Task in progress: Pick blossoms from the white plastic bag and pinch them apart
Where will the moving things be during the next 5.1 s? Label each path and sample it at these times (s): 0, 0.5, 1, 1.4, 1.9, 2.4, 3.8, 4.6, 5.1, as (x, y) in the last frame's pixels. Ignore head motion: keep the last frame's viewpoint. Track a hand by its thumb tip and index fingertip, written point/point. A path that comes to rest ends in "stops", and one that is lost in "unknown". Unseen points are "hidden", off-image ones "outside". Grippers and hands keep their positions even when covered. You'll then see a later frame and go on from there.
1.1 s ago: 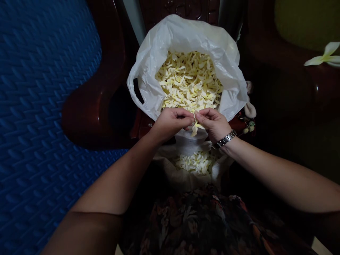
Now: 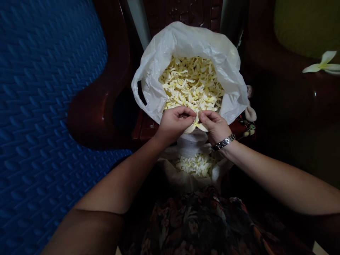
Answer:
pale yellow blossom: (197, 125) (199, 124) (198, 125) (198, 125) (197, 125) (194, 124) (193, 126) (212, 135) hidden
left hand: (196, 118)/(195, 117) (197, 119)/(200, 120) (196, 118)/(199, 120) (196, 119)/(199, 120) (196, 119)/(196, 120) (195, 120)/(192, 117) (193, 117)/(191, 120) (169, 96)/(165, 100) (195, 116)/(190, 117)
right hand: (199, 114)/(199, 115) (200, 113)/(200, 114) (200, 114)/(200, 115) (200, 113)/(199, 115) (198, 114)/(198, 115) (195, 117)/(195, 114) (195, 117)/(198, 120) (203, 126)/(206, 129) (195, 119)/(196, 114)

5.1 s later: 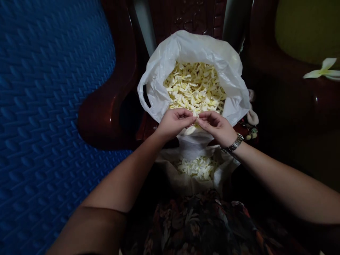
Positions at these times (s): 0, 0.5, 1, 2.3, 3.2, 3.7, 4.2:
pale yellow blossom: (193, 126) (201, 129) stops
left hand: (198, 119)/(193, 120) (201, 124)/(202, 121) (201, 123)/(202, 122) (199, 122)/(201, 123) stops

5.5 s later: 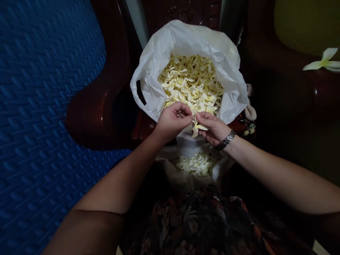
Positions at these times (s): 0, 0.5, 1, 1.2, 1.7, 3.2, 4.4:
left hand: (195, 118)/(190, 116) (196, 117)/(197, 116) (197, 117)/(198, 118) (198, 117)/(198, 119) (198, 116)/(200, 118) (196, 118)/(196, 118) (197, 118)/(196, 122)

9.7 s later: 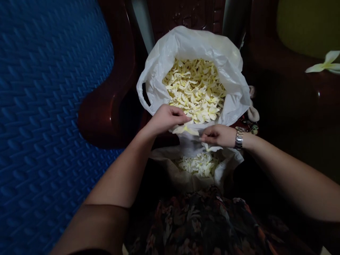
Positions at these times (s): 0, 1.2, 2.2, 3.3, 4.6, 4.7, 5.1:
pale yellow blossom: hidden (176, 109) (201, 128) (202, 128) (200, 128) stops
left hand: (192, 119)/(186, 122) (177, 103)/(177, 105) (199, 122)/(200, 122) (198, 121)/(200, 123) (201, 120)/(200, 126) (200, 120)/(200, 125) (198, 120)/(199, 123)
right hand: (200, 142)/(206, 144) (198, 159)/(201, 154) (200, 115)/(201, 118) stops

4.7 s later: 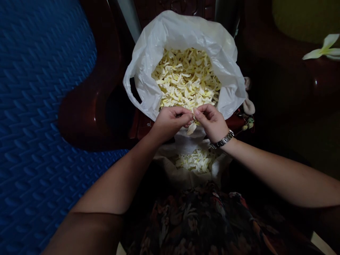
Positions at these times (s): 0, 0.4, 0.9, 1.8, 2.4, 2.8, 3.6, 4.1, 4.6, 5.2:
pale yellow blossom: (193, 125) (192, 125) (193, 125) (192, 125) (190, 124) (188, 121) hidden hidden hidden hidden
pale yellow blossom: hidden hidden hidden hidden hidden hidden (210, 95) (196, 122) stops
left hand: (193, 117)/(193, 121) (191, 117)/(192, 120) (192, 117)/(193, 119) (193, 116)/(188, 117) (186, 115)/(183, 120) (184, 115)/(180, 118) (192, 143)/(191, 143) (191, 114)/(193, 114) stops
right hand: (193, 111)/(196, 113) (192, 110)/(195, 114) (192, 110)/(195, 114) (191, 113)/(195, 113) (189, 114)/(194, 114) (189, 114)/(196, 114) (209, 94)/(213, 97) (193, 110)/(197, 112) stops

